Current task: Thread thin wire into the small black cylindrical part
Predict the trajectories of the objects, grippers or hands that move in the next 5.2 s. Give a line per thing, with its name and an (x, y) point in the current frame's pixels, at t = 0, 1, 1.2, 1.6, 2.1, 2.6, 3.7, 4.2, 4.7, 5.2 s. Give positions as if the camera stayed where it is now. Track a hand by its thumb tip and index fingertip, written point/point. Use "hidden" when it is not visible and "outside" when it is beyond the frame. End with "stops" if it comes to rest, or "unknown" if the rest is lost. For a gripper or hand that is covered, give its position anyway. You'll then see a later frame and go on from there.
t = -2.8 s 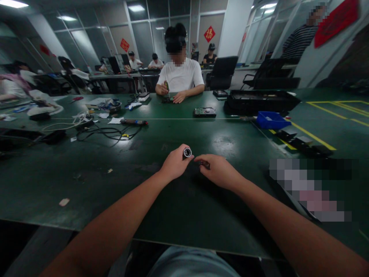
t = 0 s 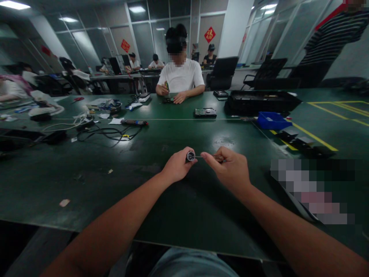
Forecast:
thin screwdriver with amber handle: (211, 157) (214, 150) (212, 149) (208, 152) (207, 158) (207, 159) (207, 155) (211, 151) (208, 156) (209, 151)
right hand: (204, 153)/(218, 165) (223, 140)/(217, 144) (220, 143)/(215, 145) (212, 148)/(211, 149) (205, 153)/(220, 166) (202, 160)/(209, 162) (207, 154)/(207, 152) (214, 146)/(213, 148) (207, 154)/(207, 153) (212, 147)/(210, 148)

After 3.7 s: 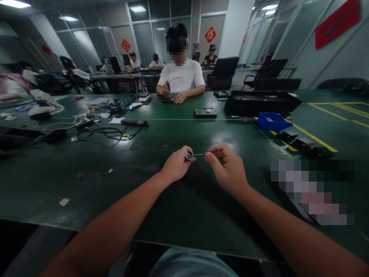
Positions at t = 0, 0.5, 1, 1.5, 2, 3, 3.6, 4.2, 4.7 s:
right hand: (207, 154)/(207, 152) (214, 146)/(213, 148) (207, 154)/(207, 153) (212, 147)/(210, 148) (214, 147)/(213, 147) (208, 155)/(204, 152) (217, 143)/(213, 147) (211, 148)/(210, 149) (208, 154)/(205, 154)

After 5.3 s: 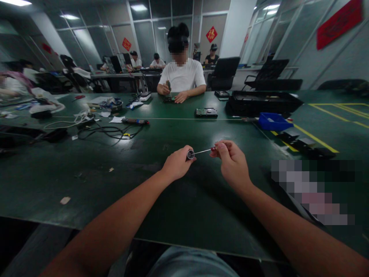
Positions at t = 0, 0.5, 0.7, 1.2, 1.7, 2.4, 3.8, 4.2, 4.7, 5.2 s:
thin screwdriver with amber handle: (212, 149) (211, 151) (208, 154) (210, 150) (213, 149) (210, 155) (212, 154) (214, 155) (211, 156) (204, 166)
small black round insert: (191, 155) (192, 155) (191, 155) (190, 153) (191, 154) (193, 158) (194, 161) (197, 163) (198, 170) (199, 168)
right hand: (220, 144)/(215, 145) (215, 147)/(213, 147) (207, 152)/(211, 155) (216, 146)/(212, 147) (220, 143)/(215, 145) (208, 155)/(206, 154) (209, 152)/(208, 152) (210, 153)/(208, 153) (209, 156)/(205, 156) (200, 170)/(199, 169)

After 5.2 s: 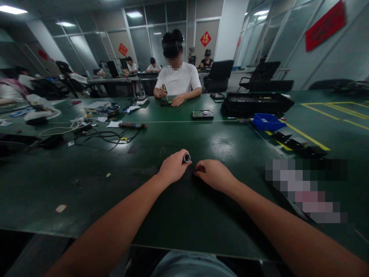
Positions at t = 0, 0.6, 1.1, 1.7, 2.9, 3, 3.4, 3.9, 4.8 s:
black cylinder with silver rim: (186, 158) (188, 159) (192, 163) (188, 158) stops
thin screwdriver with amber handle: (201, 168) (204, 162) (204, 159) (209, 154) (208, 151) (207, 153) (206, 158) (203, 156) (208, 152)
small black round insert: (196, 170) (193, 162) (194, 163) (189, 158) stops
left hand: (190, 162)/(189, 158) (192, 163)/(191, 160) (193, 167)/(197, 161) (194, 163)/(193, 159) stops
right hand: (197, 172)/(195, 171) (197, 162)/(194, 160) (196, 162)/(196, 158) (206, 153)/(201, 153) (211, 145)/(210, 151) (209, 146)/(210, 155) (203, 153)/(216, 168) (202, 160)/(200, 147) (213, 144)/(208, 149)

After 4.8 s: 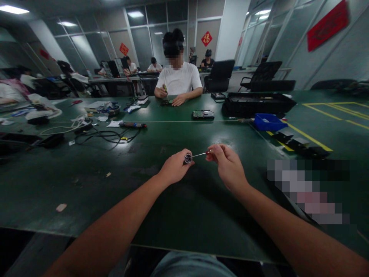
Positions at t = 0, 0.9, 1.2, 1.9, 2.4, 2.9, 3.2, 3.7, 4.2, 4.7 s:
thin screwdriver with amber handle: (209, 152) (208, 158) (208, 158) (206, 160) (211, 152) (208, 153) (208, 158) (208, 161) (204, 159) (205, 154)
right hand: (214, 144)/(209, 149) (202, 156)/(211, 163) (201, 157)/(205, 158) (205, 157)/(203, 158) (216, 142)/(212, 149) (213, 147)/(210, 149) (201, 156)/(211, 163) (199, 160)/(209, 165) (204, 157)/(201, 158) (206, 153)/(205, 151)

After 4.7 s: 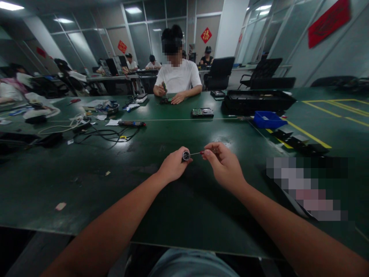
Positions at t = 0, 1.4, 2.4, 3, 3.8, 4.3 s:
right hand: (205, 151)/(204, 149) (205, 153)/(203, 153) (202, 152)/(207, 156) (210, 146)/(207, 147) (204, 149)/(206, 152) (201, 152)/(210, 159)

